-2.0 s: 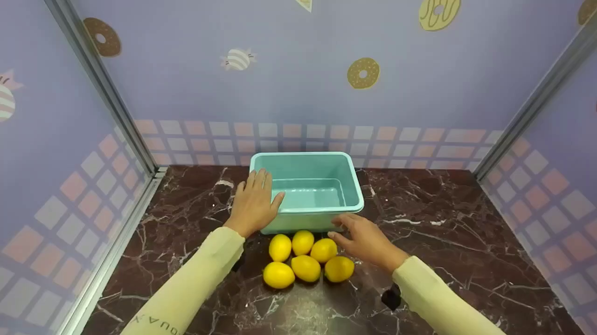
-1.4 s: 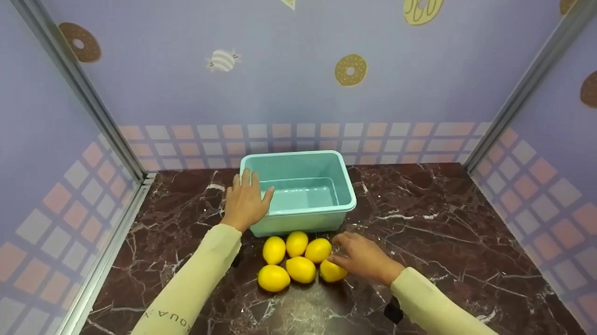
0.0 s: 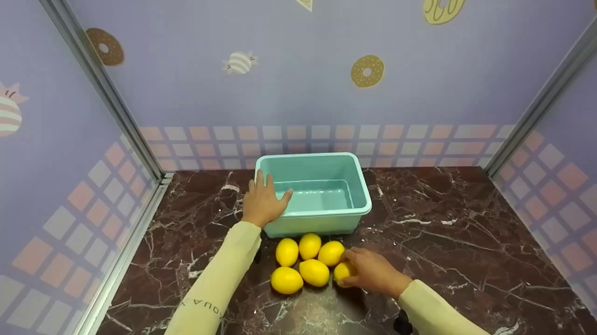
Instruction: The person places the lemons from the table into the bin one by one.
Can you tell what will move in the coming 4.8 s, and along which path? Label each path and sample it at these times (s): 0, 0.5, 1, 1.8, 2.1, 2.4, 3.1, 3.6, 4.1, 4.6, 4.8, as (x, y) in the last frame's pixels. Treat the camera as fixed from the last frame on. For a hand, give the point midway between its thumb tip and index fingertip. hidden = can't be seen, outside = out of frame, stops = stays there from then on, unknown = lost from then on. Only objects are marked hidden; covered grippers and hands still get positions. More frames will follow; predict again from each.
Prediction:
yellow lemon: (346, 274) (348, 278) (348, 277) (349, 270) (349, 266) (348, 261) (349, 253) (349, 249) (349, 245) (349, 233) (349, 229)
left hand: (278, 178) (278, 181) (278, 182) (277, 182) (278, 182) (277, 181) (277, 182) (273, 182) (278, 190) stops
right hand: (337, 268) (337, 275) (336, 275) (338, 268) (338, 262) (337, 258) (337, 250) (337, 245) (337, 240) (337, 231) (336, 227)

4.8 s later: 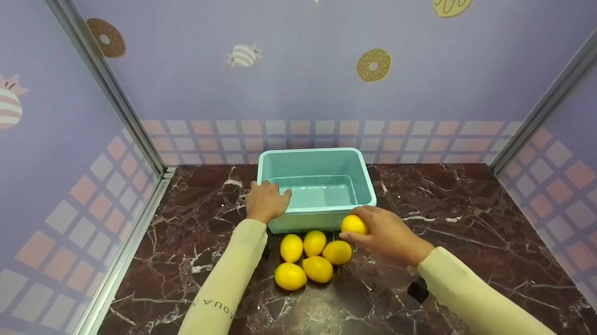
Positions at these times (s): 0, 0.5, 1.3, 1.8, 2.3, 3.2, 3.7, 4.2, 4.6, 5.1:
yellow lemon: (354, 226) (351, 220) (347, 208) (346, 200) (343, 197) (340, 193) (339, 190) (335, 188) stops
right hand: (341, 224) (337, 218) (335, 204) (334, 198) (331, 194) (328, 188) (328, 186) (325, 186) stops

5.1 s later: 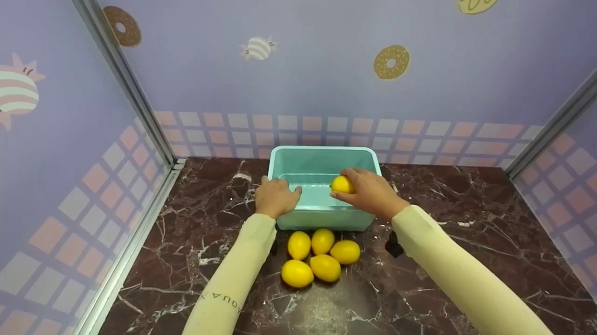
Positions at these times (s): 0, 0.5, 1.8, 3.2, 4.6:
yellow lemon: (343, 185) (338, 186) (337, 183) (329, 176) (321, 174)
right hand: (332, 183) (330, 182) (326, 179) (325, 175) (321, 174)

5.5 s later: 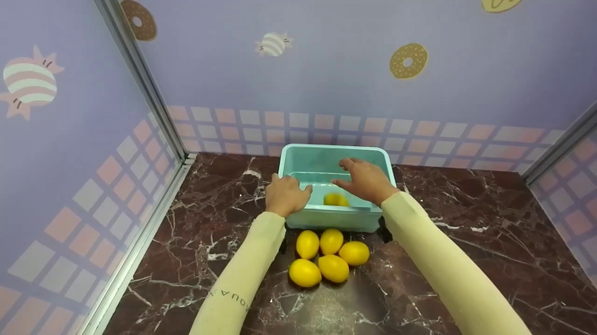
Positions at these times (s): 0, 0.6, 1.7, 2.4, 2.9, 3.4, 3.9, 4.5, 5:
right hand: (332, 171) (334, 172) (335, 178) (334, 181) (331, 187) (332, 191) (331, 196) (329, 200) (326, 204)

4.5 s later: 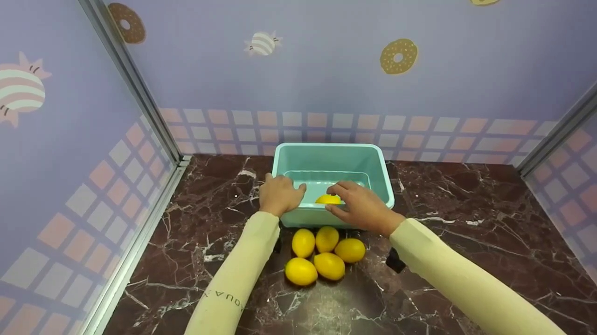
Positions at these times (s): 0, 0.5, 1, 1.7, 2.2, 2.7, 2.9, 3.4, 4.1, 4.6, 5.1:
right hand: (323, 198) (319, 202) (314, 207) (309, 225) (305, 232) (300, 238) (298, 242) (294, 250) (292, 257) (292, 263) (291, 267)

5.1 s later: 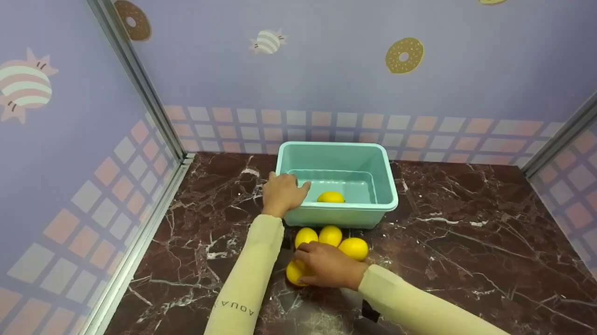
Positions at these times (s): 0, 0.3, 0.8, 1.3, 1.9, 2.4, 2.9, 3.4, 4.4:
yellow lemon: (300, 272) (299, 273) (297, 276) (297, 278) (296, 275) (301, 267) (305, 262) (306, 259) (309, 249)
right hand: (294, 266) (292, 267) (287, 275) (287, 278) (286, 275) (291, 266) (295, 261) (296, 257) (299, 248)

